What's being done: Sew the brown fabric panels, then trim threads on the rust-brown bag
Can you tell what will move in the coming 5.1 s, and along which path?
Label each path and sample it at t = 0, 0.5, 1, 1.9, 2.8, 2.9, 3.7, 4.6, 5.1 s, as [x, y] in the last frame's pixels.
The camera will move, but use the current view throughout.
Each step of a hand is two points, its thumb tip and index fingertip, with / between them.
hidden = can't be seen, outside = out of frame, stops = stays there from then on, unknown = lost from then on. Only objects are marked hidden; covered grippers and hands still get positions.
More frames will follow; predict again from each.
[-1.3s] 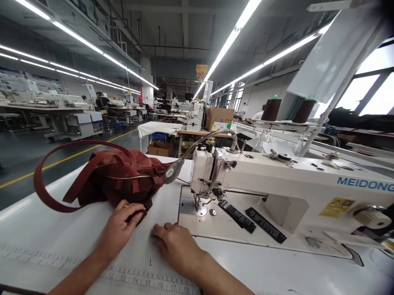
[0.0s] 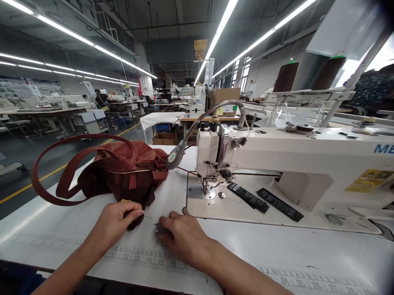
rust-brown bag with straps: [125, 172] [124, 173] [124, 173] [116, 176] stops
metal thread snips: [159, 229] [150, 221] [149, 220] [152, 223] [151, 231] [150, 232] [149, 228] [140, 231] [137, 243]
left hand: [143, 211]/[141, 217] [143, 207]/[138, 216] [144, 206]/[138, 216] [141, 223]/[145, 209] [128, 221]/[123, 227] [126, 220]/[121, 226] [127, 223]/[120, 230] [118, 238]/[121, 246] [114, 238]/[119, 237]
right hand: [161, 236]/[163, 229] [148, 225]/[149, 227] [145, 224]/[144, 222] [147, 230]/[152, 228] [145, 237]/[146, 234] [146, 240]/[146, 236] [145, 235]/[144, 233] [144, 235]/[140, 234] [142, 248]/[137, 247]

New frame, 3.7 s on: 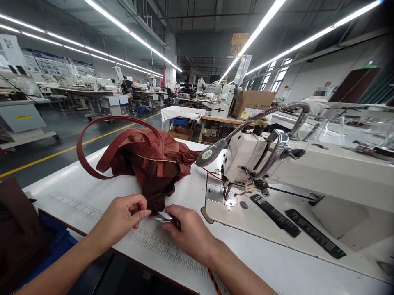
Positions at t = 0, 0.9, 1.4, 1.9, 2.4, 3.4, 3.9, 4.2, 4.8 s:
rust-brown bag with straps: [151, 166] [151, 166] [151, 166] [151, 161] [138, 154] [140, 170] [144, 164] [145, 172] [145, 178]
metal thread snips: [166, 218] [158, 219] [155, 230] hidden hidden outside stops
left hand: [151, 210]/[144, 215] [143, 221]/[145, 231] [140, 221]/[144, 221] [157, 196]/[171, 197] [126, 164]/[130, 155] [162, 189]/[169, 201] [153, 181]/[161, 176] [151, 191]/[171, 196] [159, 188]/[162, 183]
right hand: [166, 226]/[166, 223] [164, 225]/[161, 223] [162, 237]/[157, 235] unknown

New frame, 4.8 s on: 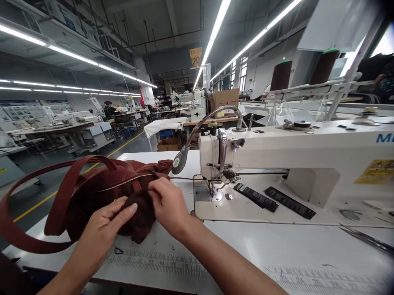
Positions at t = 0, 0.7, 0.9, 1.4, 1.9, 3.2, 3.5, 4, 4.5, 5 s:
rust-brown bag with straps: [114, 199] [103, 197] [102, 198] [97, 193] [102, 198] [99, 202] [98, 203] [101, 206] [100, 210] [103, 210]
left hand: [137, 205]/[142, 199] [104, 210]/[107, 201] [89, 234]/[88, 227] [107, 220]/[99, 211] [117, 223]/[110, 214] [118, 229]/[123, 227] [127, 234]/[127, 233] [128, 233]/[125, 225] [156, 241]/[147, 228] [158, 245]/[156, 243]
right hand: [154, 191]/[147, 193] [116, 222]/[117, 212] [117, 213]/[122, 219] [122, 175]/[123, 180] [141, 177]/[141, 177] [135, 212]/[126, 212] [119, 219]/[126, 220] [127, 217]/[136, 218] [149, 231]/[144, 228] [160, 220]/[168, 222]

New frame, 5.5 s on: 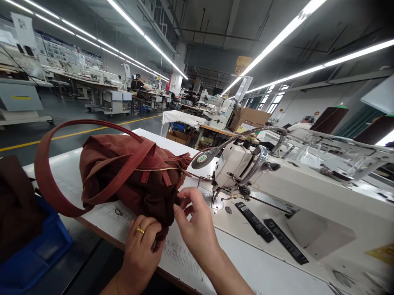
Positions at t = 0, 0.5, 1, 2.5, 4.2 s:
rust-brown bag with straps: [132, 176] [138, 179] [141, 185] [137, 191] [139, 187]
left hand: [160, 226]/[163, 229] [143, 208]/[144, 200] [154, 192]/[152, 200] [166, 219]/[167, 221] [168, 221]/[168, 217]
right hand: [175, 207]/[176, 200] [177, 241]/[162, 243] [197, 215]/[189, 218] [182, 247]/[186, 230] unknown

